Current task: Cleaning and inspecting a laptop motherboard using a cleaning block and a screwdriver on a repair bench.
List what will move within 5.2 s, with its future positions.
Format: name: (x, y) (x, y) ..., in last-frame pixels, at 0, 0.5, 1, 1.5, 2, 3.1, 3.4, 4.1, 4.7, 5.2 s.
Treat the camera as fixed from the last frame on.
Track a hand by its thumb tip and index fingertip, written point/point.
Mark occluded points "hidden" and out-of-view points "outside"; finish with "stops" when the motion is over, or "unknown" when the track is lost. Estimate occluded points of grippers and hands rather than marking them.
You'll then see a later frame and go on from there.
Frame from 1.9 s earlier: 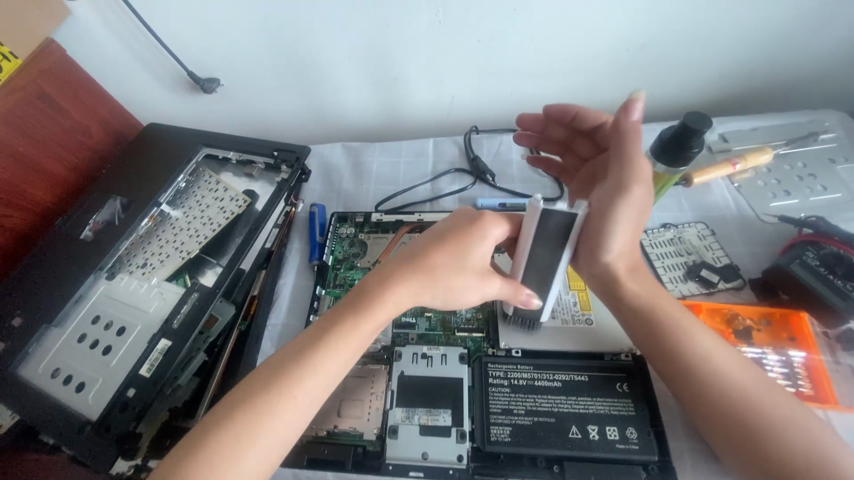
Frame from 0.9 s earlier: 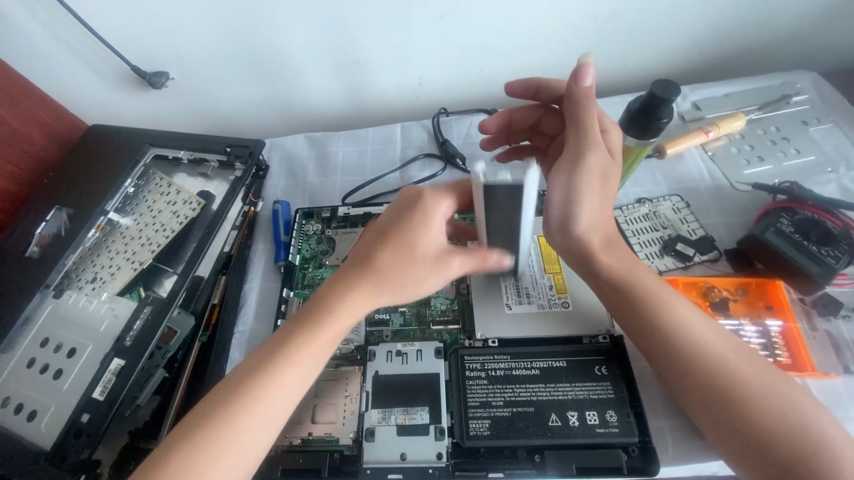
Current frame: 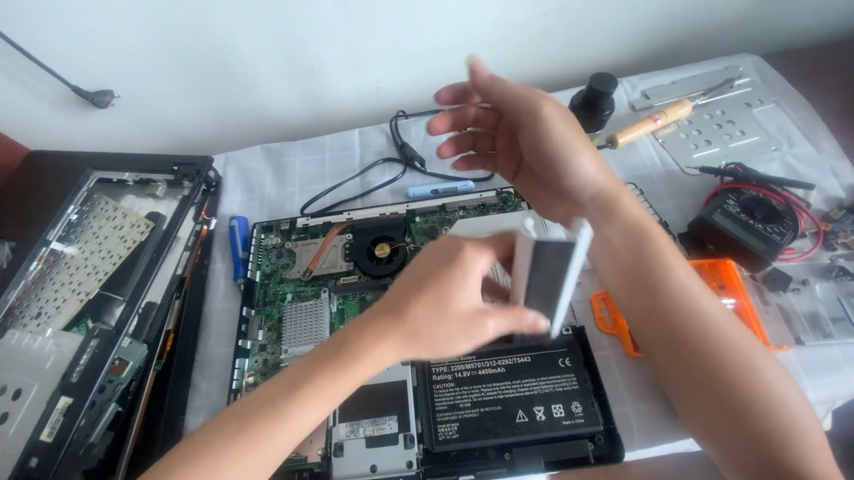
white and black cleaning brush block: (547, 277) (548, 205) (508, 183) (395, 181) (409, 186) (375, 221) (338, 182) (430, 193) (372, 234) (367, 295)
left hand: (542, 329)/(547, 274) (542, 230)/(542, 201) (527, 219)/(512, 192) (412, 224)/(396, 192) (363, 260)/(358, 224) (290, 261)/(292, 226) (275, 264)/(281, 247) (295, 246)/(283, 245) (311, 266)/(320, 256) (311, 248)/(307, 245)
right hand: (474, 67)/(438, 105) (531, 19)/(478, 46) (501, 40)/(443, 85) (392, 172)/(374, 163) (403, 223)/(415, 184) (368, 256)/(358, 232) (329, 214)/(337, 191) (426, 213)/(432, 196) (363, 272)/(357, 242) (364, 331)/(355, 325)

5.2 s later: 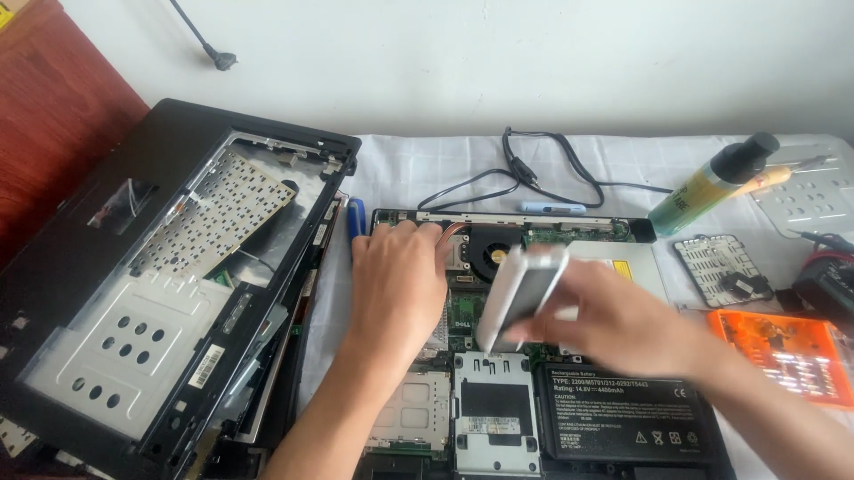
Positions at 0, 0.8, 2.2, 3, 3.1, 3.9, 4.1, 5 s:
white and black cleaning brush block: (522, 296) (515, 271) (584, 424) (546, 314) (525, 387) (655, 333) (679, 387) (732, 362)
left hand: (449, 242)/(437, 238) (447, 359)/(429, 273) (466, 242)/(438, 230) (464, 242)/(439, 228) (462, 242)/(437, 234) (476, 248)/(451, 228) (474, 253)/(449, 232) (481, 250)/(459, 239)
right hand: (518, 330)/(501, 323) (502, 310)/(501, 273) outside/(544, 425) (521, 348)/(553, 310) (506, 433)/(494, 420) (635, 383)/(627, 357) (669, 431)/(640, 399) (681, 368)/(736, 355)

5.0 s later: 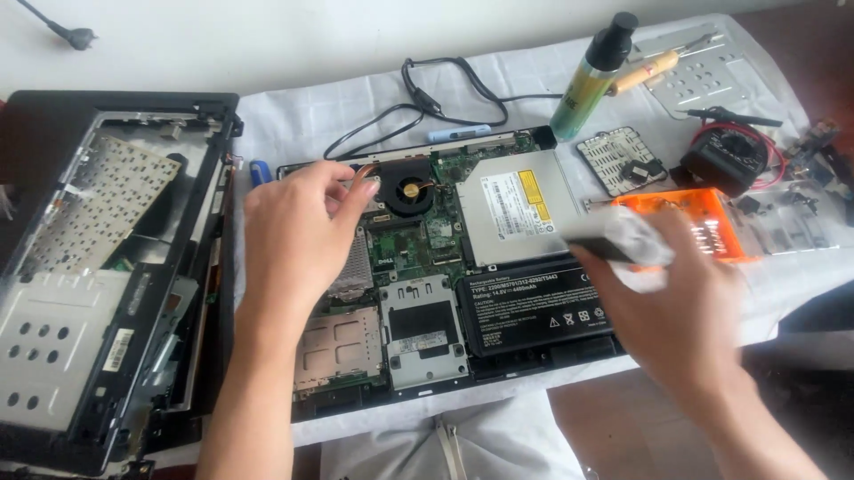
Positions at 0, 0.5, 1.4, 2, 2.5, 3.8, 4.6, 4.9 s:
white and black cleaning brush block: (618, 239) (411, 95) (284, 212) (296, 206) (275, 170) (315, 334) (318, 351) (284, 364)
left hand: (376, 185)/(357, 179) (224, 154)/(226, 98) (116, 111)/(79, 80) (61, 123)/(40, 95) (69, 117)/(48, 90) (250, 333)/(267, 298) (258, 339)/(262, 300) (236, 342)/(227, 295)
right hand: (578, 254)/(622, 232) (396, 135)/(422, 91) (290, 243)/(297, 210) (288, 253)/(286, 220) (255, 203)/(272, 133) (313, 363)/(279, 314) (314, 380)/(278, 347) (274, 405)/(236, 357)

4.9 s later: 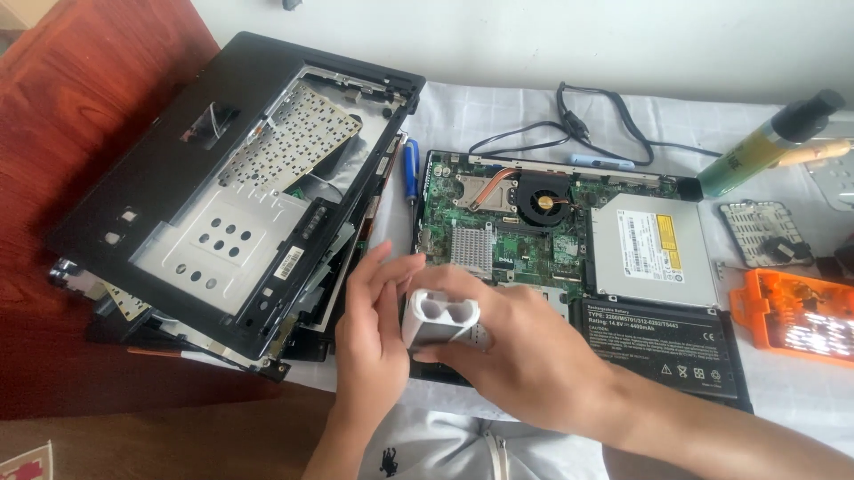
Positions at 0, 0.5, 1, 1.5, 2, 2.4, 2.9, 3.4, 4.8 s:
white and black cleaning brush block: (440, 321) (458, 304) (473, 302) (525, 269) (593, 209) (662, 171) (544, 73) (506, 99) (655, 212)
left hand: (388, 291)/(393, 249) (387, 291)/(374, 241) (407, 291)/(403, 249) (489, 323)/(475, 258) (573, 215)/(572, 160) (587, 172)/(584, 141) (500, 130)/(489, 102) (500, 116)/(452, 60) (630, 230)/(648, 179)
right hand: (419, 354)/(408, 302) (445, 341)/(429, 284) (484, 336)/(448, 276) (503, 317)/(501, 250) (608, 255)/(603, 195) (704, 198)/(683, 154) (568, 64)/(572, 57) (522, 130)/(521, 88) (655, 245)/(666, 185)

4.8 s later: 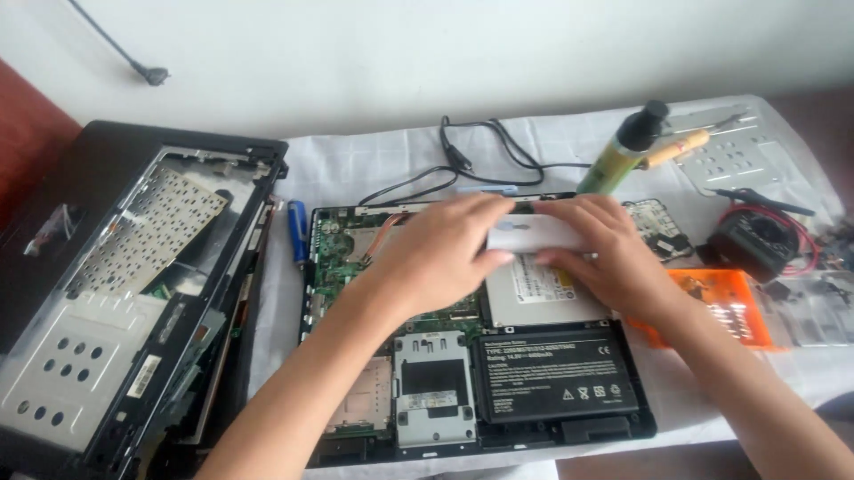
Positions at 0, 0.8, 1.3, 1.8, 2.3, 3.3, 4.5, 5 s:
white and black cleaning brush block: (531, 235) (560, 233) (576, 285) (528, 233) (564, 294) (609, 343) (571, 353) (591, 411)
left hand: (508, 258)/(517, 203) (543, 252)/(568, 207) (560, 310)/(583, 261) (514, 257)/(535, 204) (560, 325)/(585, 270) (595, 373)/(623, 322) (556, 377)/(580, 342) (568, 439)/(598, 399)
right hand: (540, 265)/(538, 205) (577, 317)/(616, 251) (583, 315)/(609, 237) (583, 344)/(587, 331) (540, 395)/(578, 348) (634, 473)/(602, 429) (607, 464)/(659, 372) (606, 463)/(634, 337)

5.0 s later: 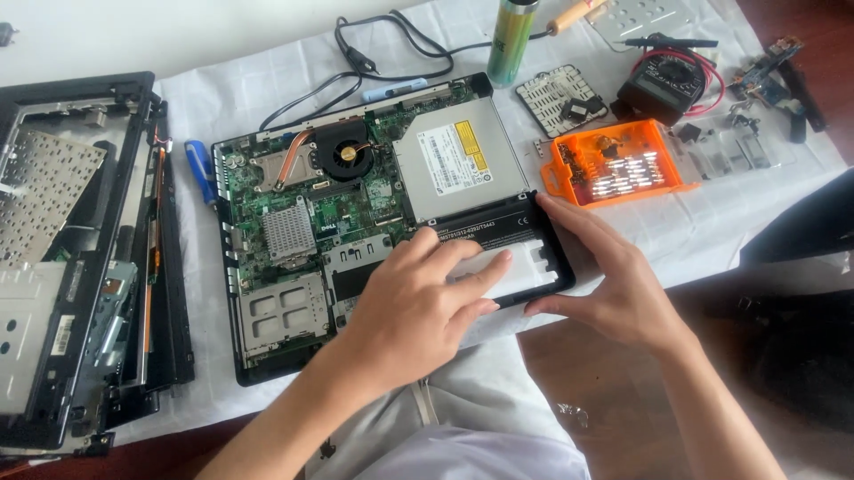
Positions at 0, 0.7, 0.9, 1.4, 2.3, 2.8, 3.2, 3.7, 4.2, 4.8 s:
white and black cleaning brush block: (506, 271) (491, 256) (499, 262) (361, 233) (359, 238) (355, 222) (359, 225) (355, 242) (383, 255) (349, 273)
left hand: (490, 301)/(510, 258) (482, 285)/(497, 243) (493, 297)/(504, 258) (353, 265)/(361, 225) (384, 252)/(341, 203) (383, 229)/(337, 190) (386, 230)/(340, 194) (379, 256)/(348, 211) (375, 285)/(385, 227) (337, 310)/(343, 244)
right hand: (529, 314)/(543, 197) (530, 314)/(541, 197) (533, 316)/(543, 196) (435, 340)/(406, 250) (426, 345)/(405, 219) (426, 346)/(409, 217) (427, 348)/(413, 208) (426, 346)/(410, 213) (425, 344)/(430, 185) (424, 343)/(405, 221)

